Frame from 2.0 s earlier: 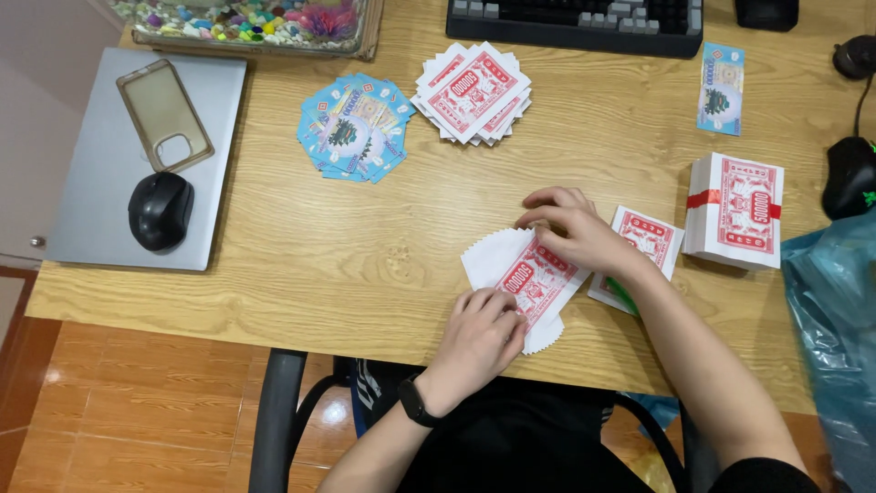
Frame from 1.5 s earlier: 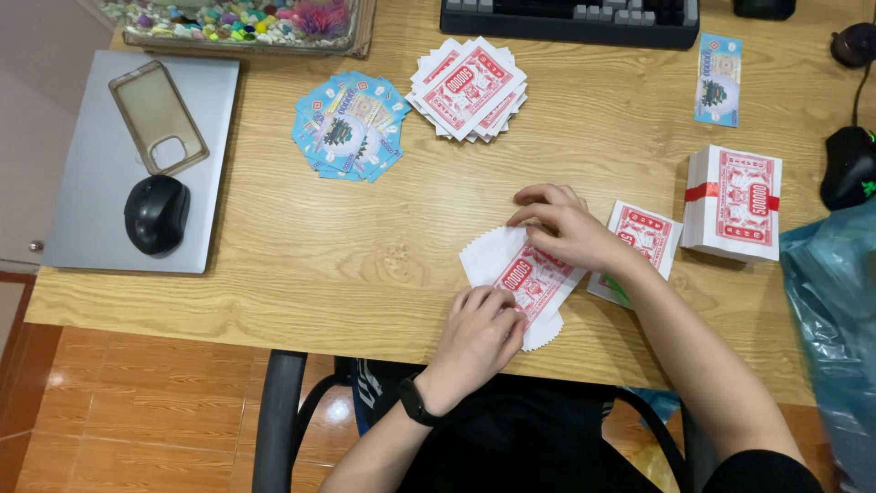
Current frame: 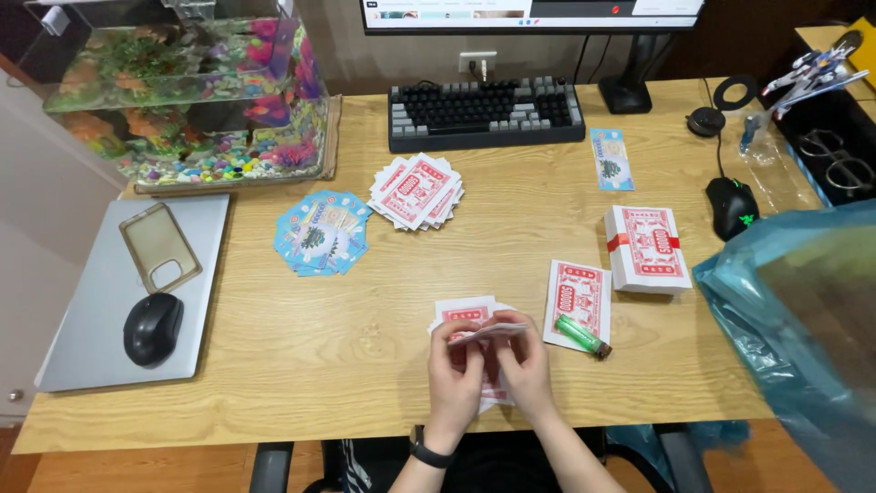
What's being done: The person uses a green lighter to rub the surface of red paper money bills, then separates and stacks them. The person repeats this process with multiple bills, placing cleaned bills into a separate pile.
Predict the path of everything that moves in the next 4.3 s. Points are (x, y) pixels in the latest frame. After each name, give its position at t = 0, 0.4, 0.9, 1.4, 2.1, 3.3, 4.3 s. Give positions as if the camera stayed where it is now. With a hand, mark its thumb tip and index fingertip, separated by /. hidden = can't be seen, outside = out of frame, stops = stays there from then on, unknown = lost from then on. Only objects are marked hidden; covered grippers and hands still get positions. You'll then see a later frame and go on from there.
bunch of red paper bills: (486, 333) (491, 260) (482, 231) (478, 236) (455, 200) (419, 184) (419, 184)
fanned bunch of red paper bills: (489, 377) (489, 377) (489, 377) (489, 377) (489, 377) (489, 377) (492, 347)
left hand: (472, 343)/(471, 327) (464, 267)/(469, 262) (465, 240)/(472, 226) (463, 243)/(464, 230) (432, 232)/(434, 223) (494, 368)/(484, 360) (488, 356)/(482, 329)
right hand: (497, 334)/(498, 317) (505, 264)/(505, 255) (506, 238)/(497, 229) (495, 243)/(490, 227) (487, 230)/(485, 228) (482, 305)/(484, 287) (480, 316)/(485, 285)

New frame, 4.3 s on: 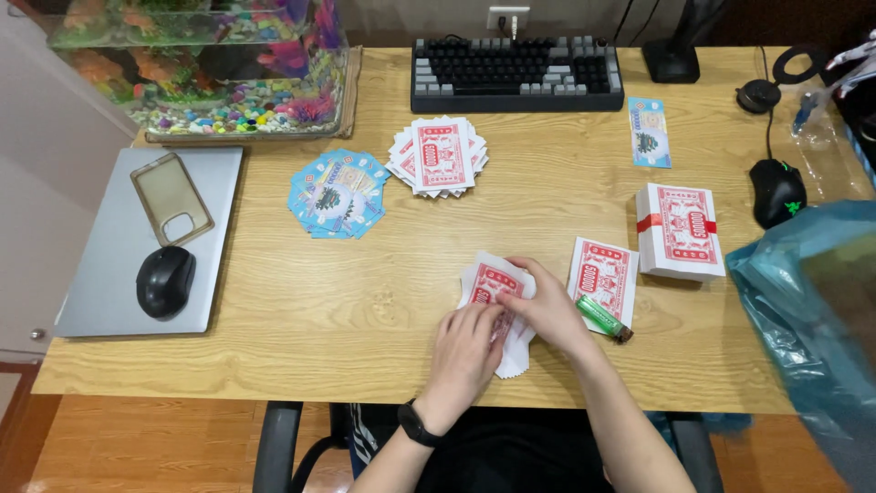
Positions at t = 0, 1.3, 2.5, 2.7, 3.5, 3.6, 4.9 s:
bunch of red paper bills: (495, 294) (526, 225) (532, 245) (529, 246) (518, 235) (518, 239) (507, 212)
fanned bunch of red paper bills: (506, 326) (523, 247) (526, 255) (524, 255) (511, 252) (507, 258) (495, 306)
left hand: (504, 336)/(500, 309) (492, 199)/(496, 197) (516, 213)/(517, 205) (509, 219)/(506, 194) (513, 245)/(509, 227) (508, 250)/(505, 235) (488, 231)/(466, 179)
right hand: (498, 295)/(505, 263) (526, 231)/(522, 222) (528, 243)/(522, 239) (525, 244)/(520, 236) (532, 231)/(518, 236) (565, 220)/(521, 221) (521, 221)/(518, 202)

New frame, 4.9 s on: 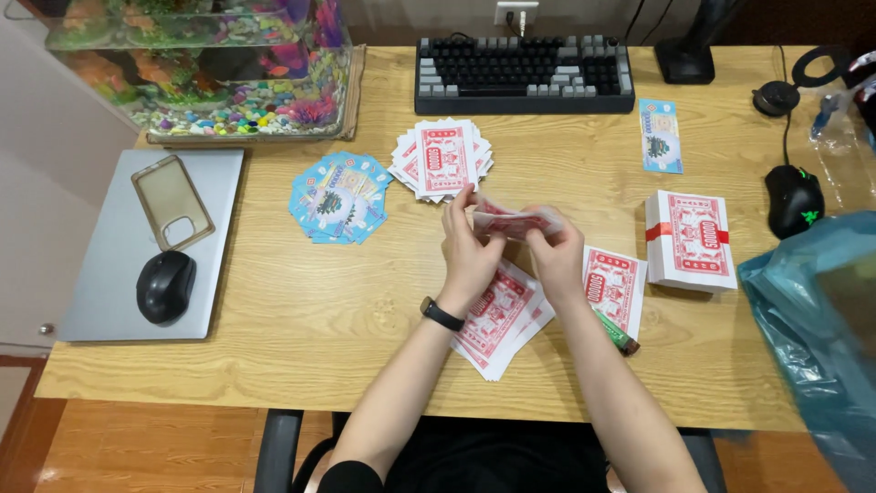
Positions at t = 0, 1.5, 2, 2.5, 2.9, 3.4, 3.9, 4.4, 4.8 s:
bunch of red paper bills: (512, 222) (502, 218) (477, 205) (470, 149) (449, 156) stops
fanned bunch of red paper bills: (500, 315) (500, 315) (500, 315) (500, 315) (500, 315) (500, 315) (506, 309) (499, 302) (500, 277)
left hand: (493, 240)/(471, 187) (486, 221)/(484, 212) (466, 210)/(465, 206) (453, 214)/(460, 211) (458, 220)/(465, 214) (459, 222)/(465, 214) (492, 335)/(495, 324) (503, 338)/(503, 313) (489, 280)/(460, 236)
right hand: (527, 231)/(524, 211) (514, 229)/(516, 204) (516, 215)/(514, 212) (507, 155)/(507, 154) (478, 152)/(484, 153) (493, 150)/(501, 147) (533, 250)/(535, 250) (492, 294)/(499, 265) (519, 260)/(519, 252)

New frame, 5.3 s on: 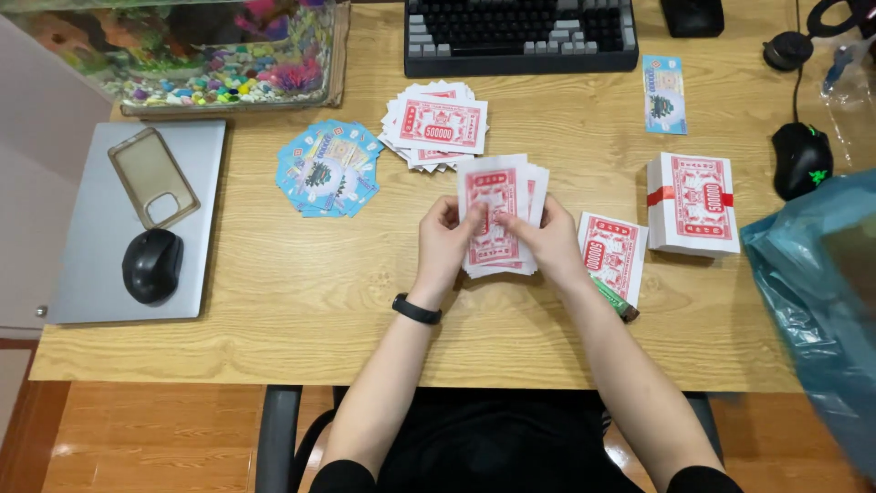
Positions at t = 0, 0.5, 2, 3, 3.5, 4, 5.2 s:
fanned bunch of red paper bills: (498, 215) (495, 222) (490, 234) (495, 225) (505, 211) (505, 217) (452, 96)
left hand: (485, 203)/(476, 205) (446, 193)/(461, 183) (460, 211)/(448, 193) (460, 203)/(468, 206) (476, 218)/(420, 177) (475, 225)/(472, 203) (521, 273)/(522, 240)
right hand: (497, 221)/(514, 200) (500, 223)/(499, 204) (496, 229)/(491, 213) (506, 212)/(513, 197) (517, 212)/(527, 192) (519, 226)/(521, 205) (485, 86)/(482, 88)

